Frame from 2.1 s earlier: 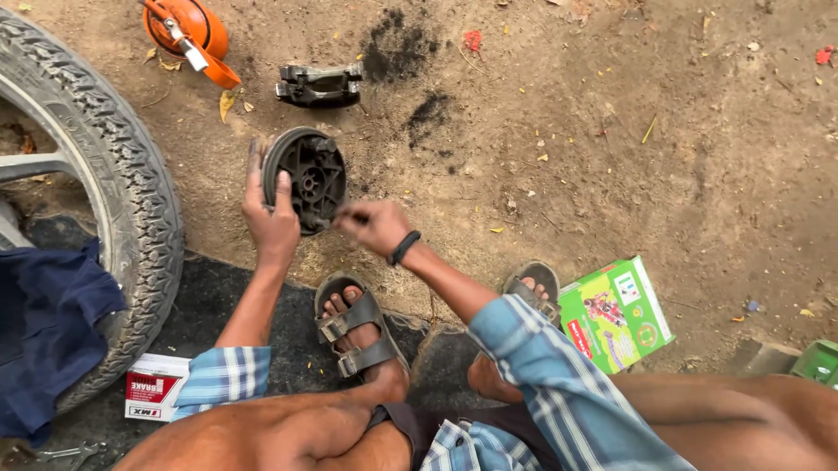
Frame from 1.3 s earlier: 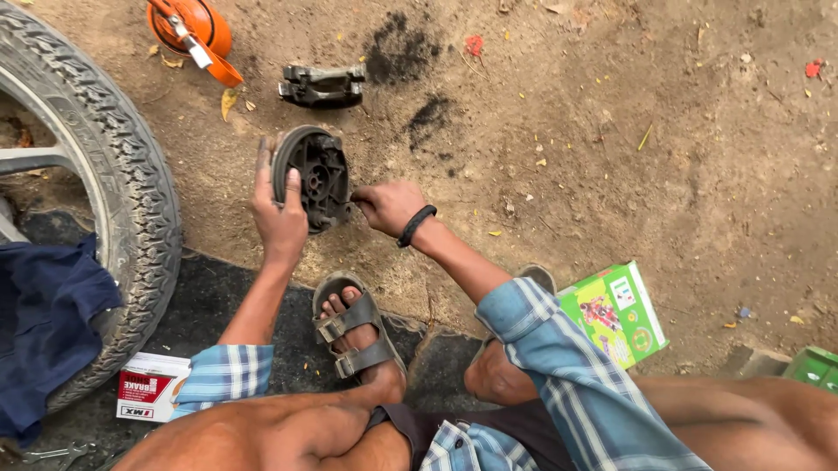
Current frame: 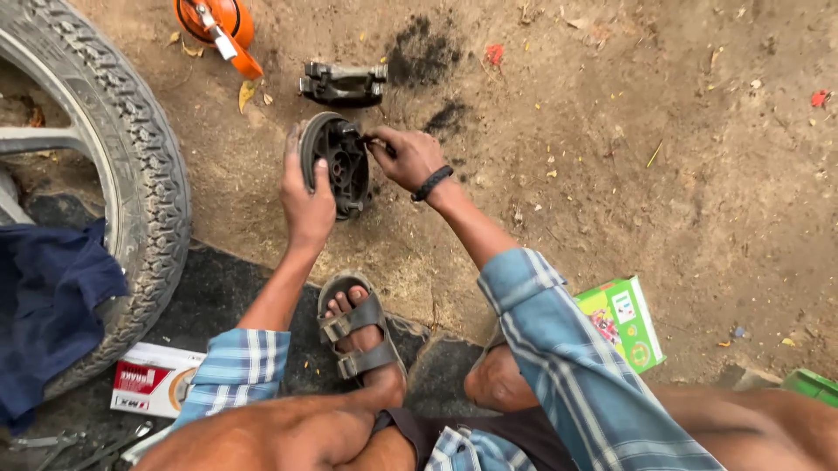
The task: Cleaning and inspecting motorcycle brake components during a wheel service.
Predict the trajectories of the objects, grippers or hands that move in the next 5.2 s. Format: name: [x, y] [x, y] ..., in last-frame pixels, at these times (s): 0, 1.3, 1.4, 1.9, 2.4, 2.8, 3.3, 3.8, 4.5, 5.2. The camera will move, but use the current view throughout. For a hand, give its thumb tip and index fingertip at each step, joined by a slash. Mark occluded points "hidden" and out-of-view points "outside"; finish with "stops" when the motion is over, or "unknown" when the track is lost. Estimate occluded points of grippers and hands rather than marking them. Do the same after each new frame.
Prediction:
round drum brake backing plate: [337, 165] [342, 163] [340, 161] [341, 156] [350, 156] [355, 154] [351, 153] [355, 157] [351, 157] [346, 158]
left hand: [318, 161]/[292, 124] [329, 155]/[308, 115] [331, 156]/[310, 116] [329, 157]/[307, 117] [351, 151]/[333, 120] [341, 148]/[339, 120] [335, 153]/[342, 139] [339, 156]/[339, 129] [332, 154]/[332, 121] [324, 153]/[331, 127]
right hand: [375, 143]/[370, 135] [381, 154]/[378, 154] [374, 129]/[372, 134] [368, 147]/[375, 137] [364, 153]/[360, 142] [369, 147]/[365, 142] [377, 134]/[367, 130] [376, 128]/[373, 122] [382, 131]/[370, 124] [359, 148]/[356, 137]

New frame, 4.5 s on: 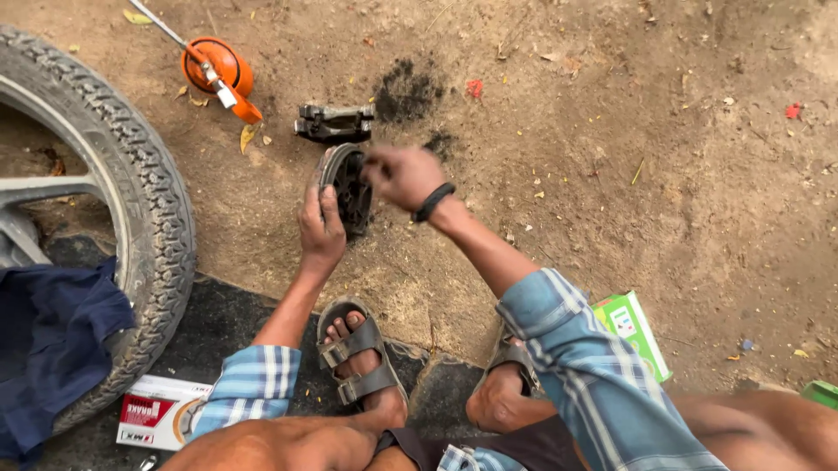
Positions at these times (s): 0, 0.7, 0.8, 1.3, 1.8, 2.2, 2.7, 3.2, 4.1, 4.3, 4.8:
left hand: [327, 188]/[326, 158] [319, 188]/[326, 163] [320, 188]/[323, 159] [322, 188]/[327, 165] [322, 189]/[321, 161] [313, 190]/[322, 156] [310, 187]/[319, 159] [317, 187]/[324, 158] [319, 187]/[326, 162] [317, 185]/[324, 154] [326, 183]/[328, 147]
right hand: [374, 164]/[362, 158] [353, 181]/[349, 170] [353, 184]/[350, 175] [352, 173]/[347, 165] [352, 194]/[348, 188] [344, 190]/[341, 184] [341, 180]/[340, 174] [355, 164]/[352, 155] [359, 163]/[355, 159] [377, 221]/[367, 222] [358, 190]/[362, 187]

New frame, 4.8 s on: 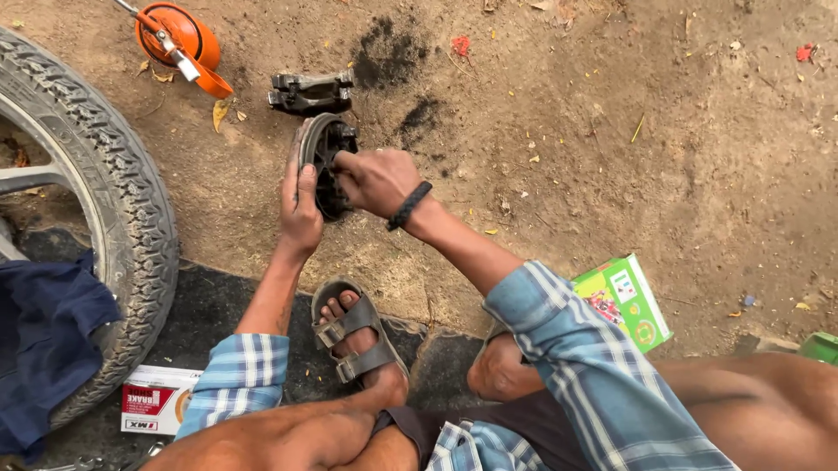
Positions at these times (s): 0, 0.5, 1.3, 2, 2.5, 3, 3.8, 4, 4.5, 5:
right hand: [342, 170]/[347, 167] [344, 169]/[347, 166] [370, 190]/[359, 186] [348, 191]/[343, 193] [361, 203]/[352, 202] [356, 191]/[350, 184] [358, 197]/[350, 196] [357, 198]/[349, 189] [346, 177]/[344, 170] [342, 182]/[332, 177]

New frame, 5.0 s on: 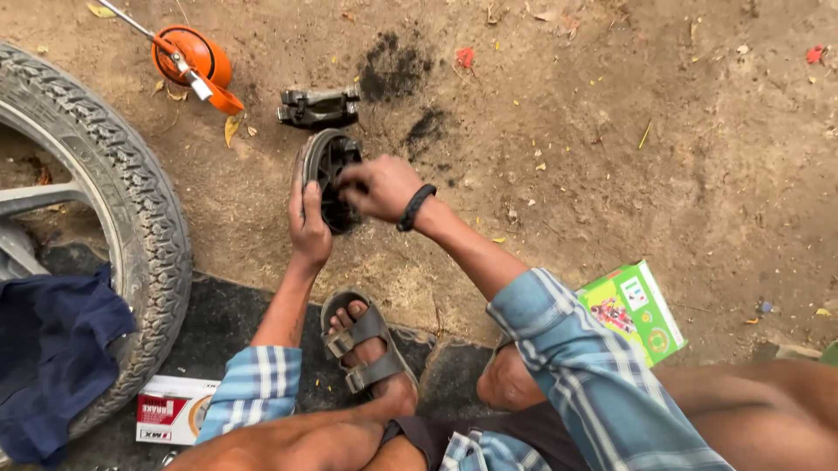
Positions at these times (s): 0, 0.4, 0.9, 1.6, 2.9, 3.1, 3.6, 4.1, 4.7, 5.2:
right hand: [350, 191]/[341, 187] [336, 198]/[333, 186] [380, 202]/[367, 199] [373, 185]/[361, 180] [373, 191]/[367, 193] [371, 206]/[368, 201] [372, 202]/[364, 200] [361, 217]/[359, 210] [359, 206]/[365, 203] [359, 197]/[362, 193]

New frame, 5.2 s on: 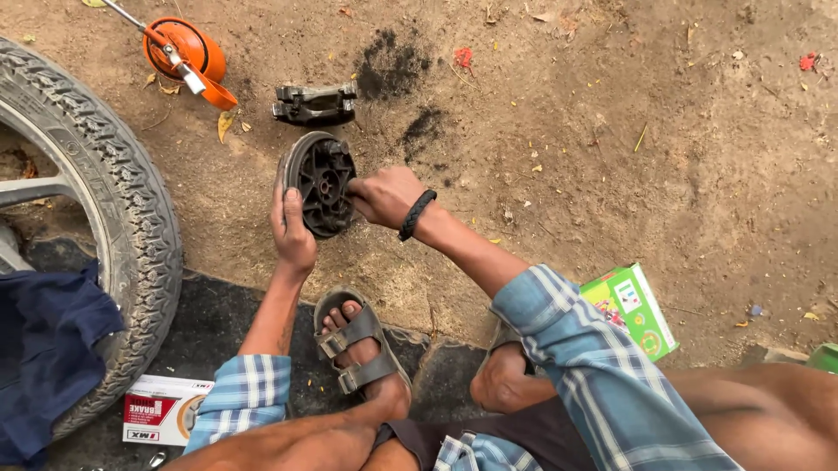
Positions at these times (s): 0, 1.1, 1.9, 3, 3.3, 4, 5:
round drum brake backing plate: [319, 184] [322, 181] [322, 184] [316, 185] [316, 186] [332, 214] [323, 227]
left hand: [291, 191]/[292, 158] [290, 190]/[296, 158] [294, 188]/[300, 158] [311, 202]/[305, 193] [322, 206]/[305, 185] [321, 229]/[298, 201] [293, 216]/[300, 193]
right hand: [353, 197]/[355, 194] [342, 181]/[340, 180] [340, 208]/[333, 194] [340, 179]/[336, 171] [332, 174]/[327, 162] [379, 170]/[377, 162] [306, 201]/[317, 194]

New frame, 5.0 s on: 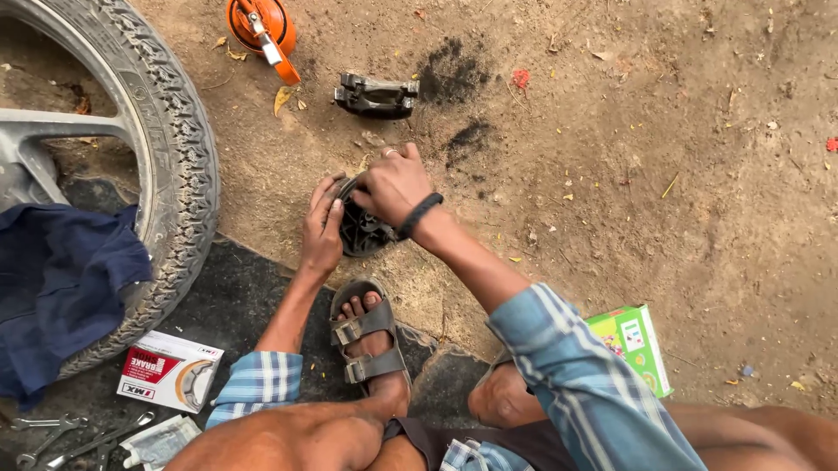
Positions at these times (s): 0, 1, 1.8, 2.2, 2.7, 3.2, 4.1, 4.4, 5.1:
round drum brake backing plate: [363, 220] [369, 213] [376, 217] [420, 236] [494, 147] [522, 111] [501, 131] [410, 179] [378, 189]
thin metal scraping tool: hidden hidden [453, 231] [461, 230] [472, 229] stops
left hand: [337, 204]/[347, 183] [315, 200]/[331, 175] [355, 208]/[346, 189] [401, 264]/[432, 258] [366, 192]/[354, 160] [344, 207]/[339, 190] [361, 220]/[355, 203] [356, 224]/[376, 183] [326, 212]/[348, 216]
right hand: [354, 192]/[365, 187] [352, 239]/[352, 221] [446, 240]/[443, 228] [445, 211]/[435, 209] [530, 159]/[515, 184] [505, 136]/[530, 144] [528, 142]/[517, 167] [463, 187]/[421, 197] [433, 200]/[418, 220]

